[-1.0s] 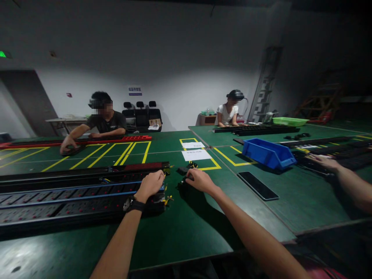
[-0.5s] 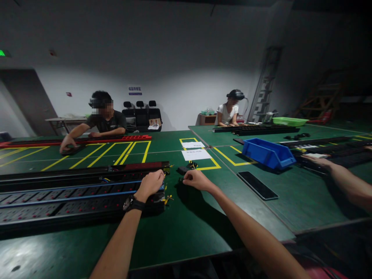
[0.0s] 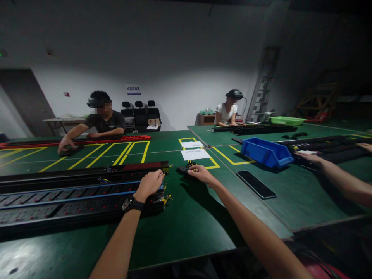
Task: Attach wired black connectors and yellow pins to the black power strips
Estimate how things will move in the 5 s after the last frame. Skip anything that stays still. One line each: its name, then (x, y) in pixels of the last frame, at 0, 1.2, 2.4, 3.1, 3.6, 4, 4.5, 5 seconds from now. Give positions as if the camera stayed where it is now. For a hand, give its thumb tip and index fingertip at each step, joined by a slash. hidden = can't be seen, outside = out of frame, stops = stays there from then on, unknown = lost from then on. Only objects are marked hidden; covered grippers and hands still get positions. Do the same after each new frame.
right hand: (189, 172)/(188, 172) (191, 175)/(192, 173) (201, 173)/(194, 173) (173, 202)/(166, 195) (169, 201)/(164, 200) (170, 203)/(160, 201) (172, 201)/(159, 199) (172, 188)/(167, 186)

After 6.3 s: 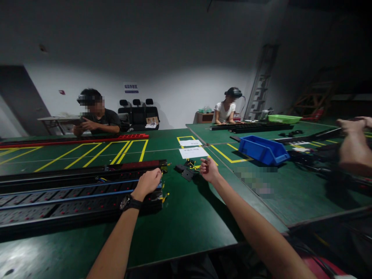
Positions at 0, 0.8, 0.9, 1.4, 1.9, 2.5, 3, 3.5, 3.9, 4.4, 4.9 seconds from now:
left hand: (159, 173)/(161, 177) (159, 173)/(161, 177) (159, 173)/(161, 177) (159, 173)/(161, 177) (159, 173)/(161, 177) (159, 173)/(161, 177) (159, 173)/(161, 177) (159, 173)/(161, 177) (159, 173)/(161, 177) (170, 176)/(170, 178) (170, 177)/(170, 178)
right hand: (206, 159)/(203, 160) (211, 159)/(208, 159) (212, 158)/(209, 159) (214, 161)/(211, 160) (213, 160)/(209, 161) (212, 159)/(208, 161) (206, 158)/(205, 162) (197, 170)/(198, 169) (191, 163)/(191, 164) (169, 177)/(170, 178) (169, 178)/(171, 177)

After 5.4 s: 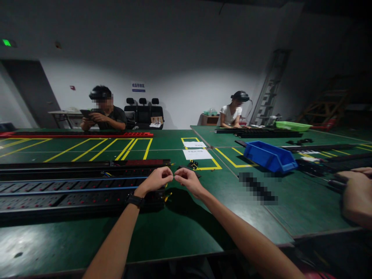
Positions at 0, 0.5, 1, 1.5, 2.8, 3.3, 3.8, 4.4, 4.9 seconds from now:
left hand: (174, 178)/(173, 178) (167, 178)/(168, 178) (164, 180)/(165, 180) (164, 180)/(165, 180) (164, 180)/(167, 181) (160, 174)/(163, 175) stops
right hand: (174, 177)/(175, 176) (179, 171)/(179, 173) stops

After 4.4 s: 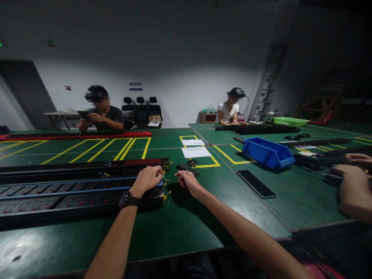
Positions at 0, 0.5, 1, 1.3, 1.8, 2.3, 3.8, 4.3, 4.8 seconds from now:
black wired connector: (181, 167) (181, 167) (181, 167) (181, 167) (181, 167) (181, 167) (177, 172) (175, 177) (173, 177)
left hand: (159, 174)/(162, 175) (159, 174)/(162, 175) (159, 175)/(162, 176) (159, 174)/(162, 176) (160, 175)/(162, 176) (160, 175)/(162, 176) (159, 175)/(162, 176) (159, 175)/(162, 177) (167, 179)/(164, 180)

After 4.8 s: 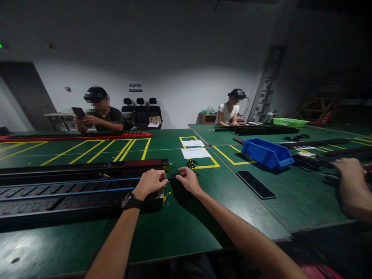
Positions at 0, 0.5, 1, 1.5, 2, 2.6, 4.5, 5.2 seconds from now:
black wired connector: (173, 177) (171, 179) (171, 184) (168, 185) stops
left hand: (166, 180)/(164, 181) (164, 180)/(164, 181) (165, 179)/(165, 181) (164, 175)/(164, 180) (162, 173)/(162, 176) stops
right hand: (177, 176)/(178, 170) (177, 185)/(171, 169) (173, 192)/(167, 180) (173, 191)/(166, 178) (173, 190)/(166, 179) (183, 174)/(180, 173) (192, 166)/(188, 166) (209, 169)/(209, 168)

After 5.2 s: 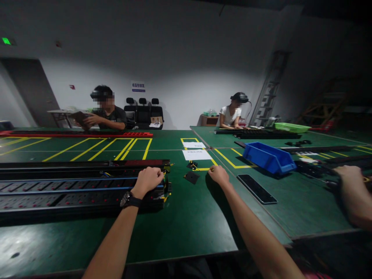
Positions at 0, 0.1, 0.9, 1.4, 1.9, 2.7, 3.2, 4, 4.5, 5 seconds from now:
right hand: (210, 171)/(210, 170) (211, 172)/(210, 172) (211, 168)/(209, 168) (205, 164)/(204, 165) (205, 164)/(203, 165) unknown

